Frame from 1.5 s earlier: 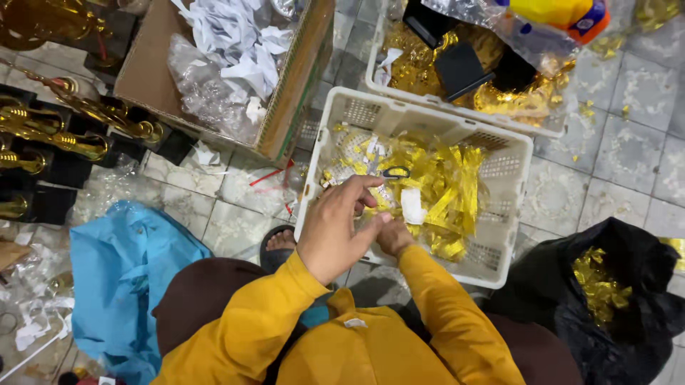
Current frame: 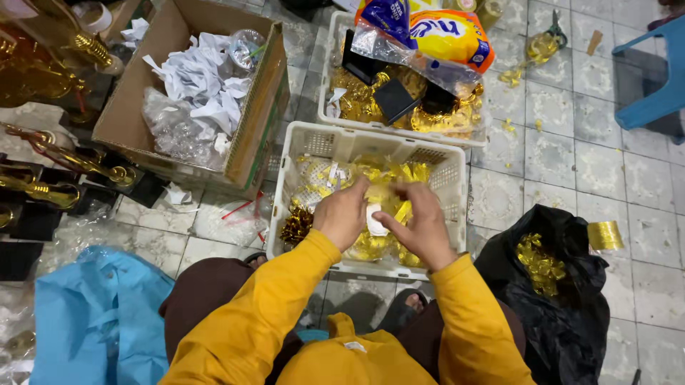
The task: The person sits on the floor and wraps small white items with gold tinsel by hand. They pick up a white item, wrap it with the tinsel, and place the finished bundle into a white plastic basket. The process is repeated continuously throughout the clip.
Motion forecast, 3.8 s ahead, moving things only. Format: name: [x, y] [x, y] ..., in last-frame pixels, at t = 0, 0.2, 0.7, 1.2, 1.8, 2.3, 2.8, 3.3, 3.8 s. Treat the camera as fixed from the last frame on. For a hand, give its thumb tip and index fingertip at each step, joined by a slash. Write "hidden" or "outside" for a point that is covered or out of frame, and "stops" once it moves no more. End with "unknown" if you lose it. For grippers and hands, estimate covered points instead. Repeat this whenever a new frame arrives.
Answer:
gold ribbon strip: [381, 195] [379, 200] [373, 203] [378, 196] [377, 198] [377, 203] [378, 200] [379, 205] [382, 208]
left hand: [363, 203]/[367, 191] [372, 208]/[371, 190] [347, 202]/[350, 202] [365, 199]/[365, 185] [369, 203]/[367, 187] [371, 206]/[373, 192] [368, 205]/[366, 195] [374, 216]/[374, 205] [382, 221]/[380, 208]
right hand: [377, 212]/[392, 189] [386, 203]/[387, 198] [381, 211]/[382, 214] [387, 206]/[389, 199] [377, 205]/[384, 194] [380, 202]/[379, 197] [378, 215]/[385, 186] [385, 215]/[388, 215] [385, 218]/[392, 199]

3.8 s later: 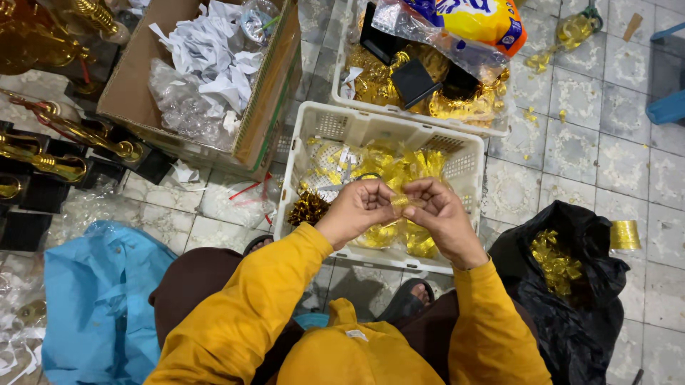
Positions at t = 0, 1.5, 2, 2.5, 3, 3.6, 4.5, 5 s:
gold ribbon strip: [399, 200] [367, 164] [357, 159] [352, 157] [374, 158] [393, 172] [398, 185] [395, 185]
thin gold twist tie: hidden hidden hidden [384, 184] [391, 188] [399, 183] [412, 188] [406, 177]
left hand: [398, 213]/[397, 199] [368, 166]/[365, 160] [362, 165]/[359, 157] [359, 161]/[356, 153] [374, 162]/[371, 155] [400, 171]/[394, 166] [401, 184]/[393, 185] [399, 195]/[389, 196]
right hand: [402, 210]/[410, 190] [365, 205]/[386, 183] [340, 200]/[346, 185] [367, 194]/[377, 183] [391, 191]/[398, 190] [392, 183]/[398, 187] [412, 183]/[411, 170] [409, 184]/[410, 176]

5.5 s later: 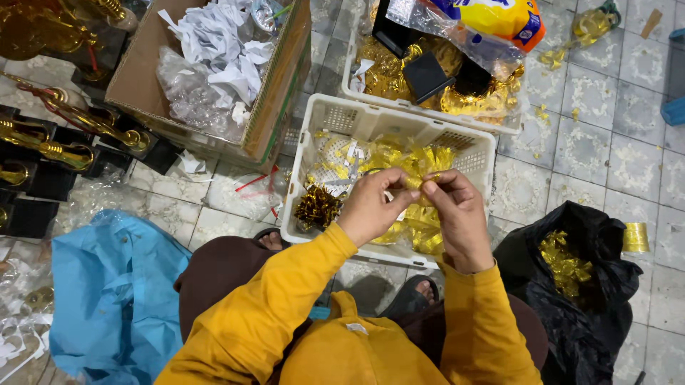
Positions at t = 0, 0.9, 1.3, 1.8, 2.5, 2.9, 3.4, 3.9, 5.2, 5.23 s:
gold ribbon strip: [415, 184] [418, 188] [417, 189] [423, 198] [418, 186] stops
left hand: [415, 193]/[407, 192] [421, 198]/[413, 203] [420, 195]/[413, 194] [432, 211]/[426, 209] [416, 190]/[412, 188] [417, 194]/[418, 192] [410, 200]/[412, 195] [414, 188]/[414, 190] [422, 190]/[421, 190] [422, 191]/[422, 191]

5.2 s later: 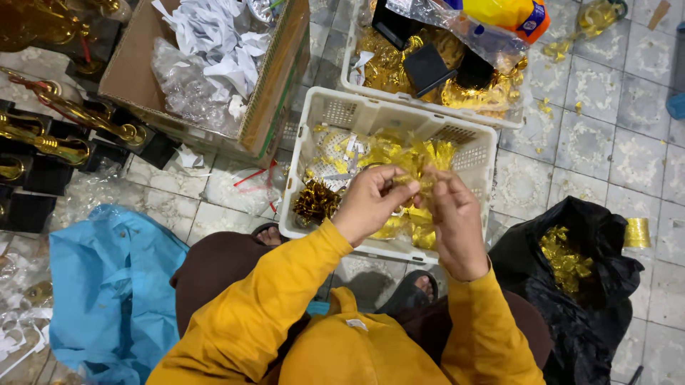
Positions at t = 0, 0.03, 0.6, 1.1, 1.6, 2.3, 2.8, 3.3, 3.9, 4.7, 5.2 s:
gold ribbon strip: [415, 183] [415, 183] [413, 199] [423, 216] [423, 211] [410, 199] [409, 187] [409, 199] [409, 186] stops
left hand: [422, 186]/[422, 186] [423, 187]/[422, 187] [421, 201]/[420, 193] [428, 223]/[428, 209] [426, 209]/[426, 194] [405, 192]/[402, 192] [402, 193]/[404, 192] [409, 207]/[408, 206] [401, 181]/[399, 183] stops
right hand: [442, 181]/[426, 174] [437, 182]/[427, 180] [426, 198]/[427, 182] [443, 198]/[439, 193] [422, 201]/[417, 196] [421, 206]/[429, 204] [418, 207]/[418, 174] [420, 192]/[422, 186] [406, 194]/[409, 196] [417, 193]/[420, 185] [412, 194]/[416, 186]

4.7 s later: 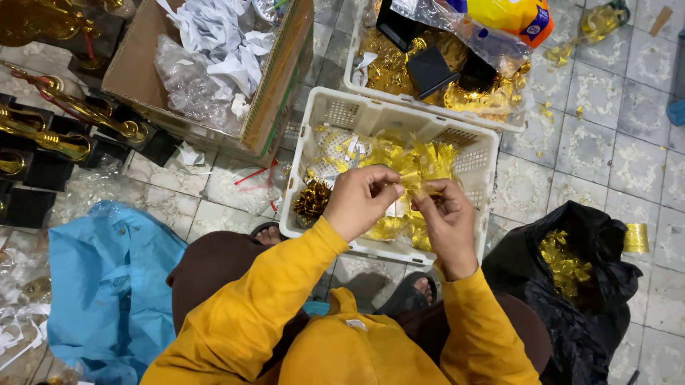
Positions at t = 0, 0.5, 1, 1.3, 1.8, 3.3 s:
gold ribbon strip: [411, 185] [414, 189] [411, 199] [410, 201] [412, 200] [415, 209]
left hand: [399, 187]/[401, 182] [404, 186]/[398, 183] [408, 193]/[401, 200] [406, 199]/[397, 204] [410, 199]/[401, 201] [407, 211]/[406, 210]
right hand: [420, 195]/[422, 187] [415, 195]/[418, 187] [407, 206]/[412, 208] [415, 213]/[406, 211] [419, 201]/[413, 205] [420, 211]/[424, 216]

